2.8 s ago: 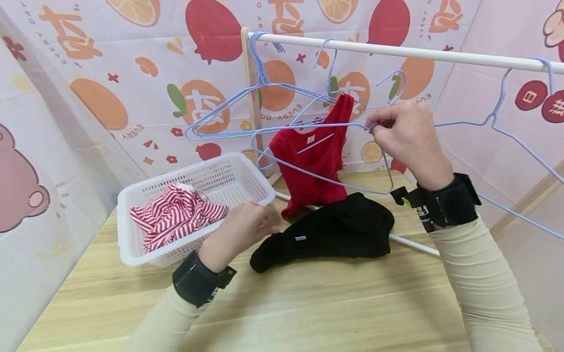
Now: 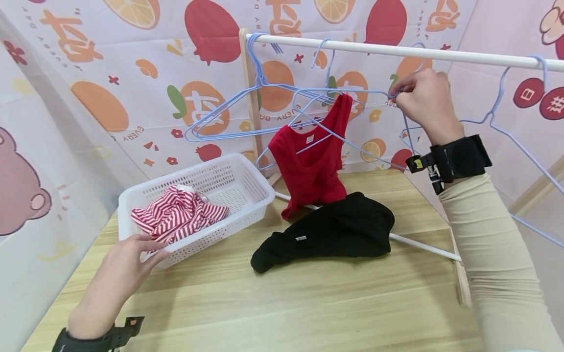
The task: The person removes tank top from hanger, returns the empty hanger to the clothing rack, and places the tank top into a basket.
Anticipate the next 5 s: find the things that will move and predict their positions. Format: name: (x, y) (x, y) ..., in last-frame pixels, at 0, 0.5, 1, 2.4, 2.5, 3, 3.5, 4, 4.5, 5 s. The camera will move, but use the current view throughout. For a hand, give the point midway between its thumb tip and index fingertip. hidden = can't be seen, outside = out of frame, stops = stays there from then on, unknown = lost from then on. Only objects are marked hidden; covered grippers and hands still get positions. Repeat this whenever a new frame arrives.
light blue wire hanger: (384, 122) (387, 112) (389, 118) (393, 135) (396, 137) (392, 135) (395, 139) stops
right hand: (383, 92) (389, 82) (392, 83) (384, 104) (386, 104) (397, 97) (387, 136) (381, 164) (360, 190) (339, 205)

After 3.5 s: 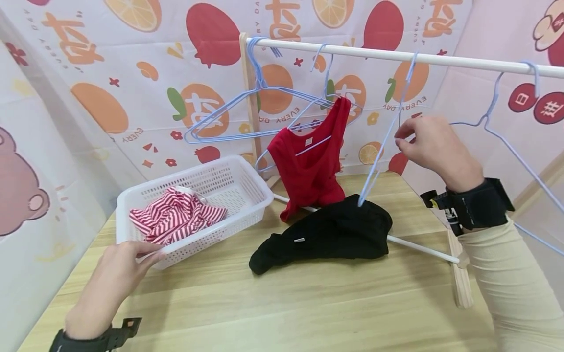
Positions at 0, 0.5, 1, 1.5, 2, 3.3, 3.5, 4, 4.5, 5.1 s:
black tank top: (328, 234) (328, 234) (328, 234) (328, 234) (327, 233) (325, 239) (326, 238) (328, 237) (325, 232) (318, 226)
right hand: (384, 139) (379, 166) (358, 192) (337, 207) (323, 222) (327, 230) (330, 227) (332, 224) (331, 220) (322, 213)

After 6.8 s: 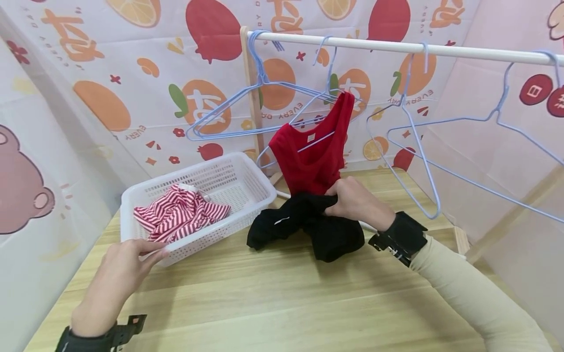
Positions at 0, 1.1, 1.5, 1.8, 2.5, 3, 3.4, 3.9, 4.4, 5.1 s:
black tank top: (309, 217) (308, 205) (302, 200) (297, 198) (287, 192) (275, 185) (263, 178) (252, 176) (235, 171) (212, 172)
right hand: (309, 208) (304, 188) (298, 185) (295, 181) (285, 173) (274, 164) (261, 158) (248, 154) (230, 147) (206, 147)

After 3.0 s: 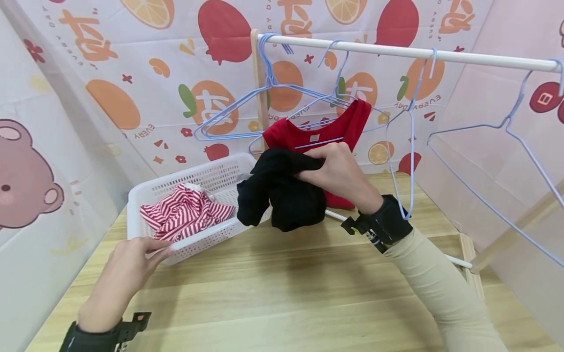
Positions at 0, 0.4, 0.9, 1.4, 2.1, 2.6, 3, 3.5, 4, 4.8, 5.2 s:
black tank top: (282, 186) (270, 179) (259, 176) (242, 171) (219, 171) (214, 169) (216, 172) (218, 175) (225, 182) (226, 193) (226, 194)
right hand: (281, 165) (268, 159) (255, 154) (239, 147) (214, 147) (208, 144) (208, 148) (215, 161) (223, 165) (225, 187) (223, 188)

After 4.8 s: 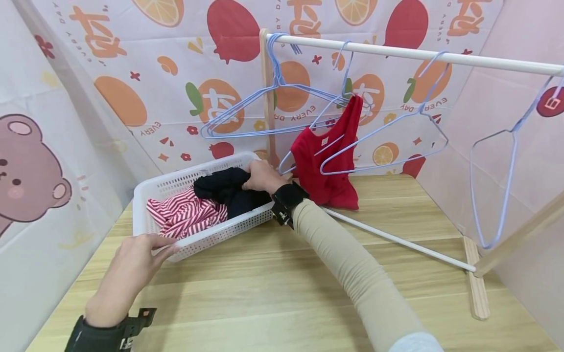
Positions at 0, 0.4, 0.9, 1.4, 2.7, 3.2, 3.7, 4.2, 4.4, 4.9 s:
right hand: (231, 185) (228, 187) (227, 184) (229, 180) (276, 203) (309, 167) (319, 114) (321, 101) (318, 98) (315, 99)

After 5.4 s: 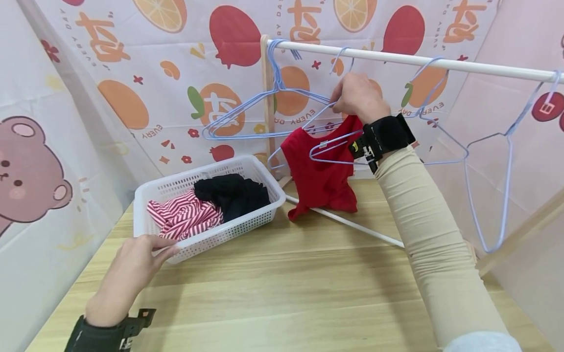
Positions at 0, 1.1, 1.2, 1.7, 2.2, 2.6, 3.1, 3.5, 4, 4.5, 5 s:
light blue wire hanger: (326, 131) (326, 116) (326, 115) (330, 113) (333, 115) (325, 138) (320, 145) (310, 152) (293, 168) (285, 191) (289, 209)
red tank top: (323, 170) (319, 160) (319, 159) (321, 157) (321, 159) (315, 172) (316, 178) (311, 183) (301, 196) (290, 210) (289, 224)
right hand: (317, 105) (323, 85) (324, 84) (330, 85) (332, 91) (321, 117) (317, 126) (306, 132) (290, 145) (276, 170) (283, 188)

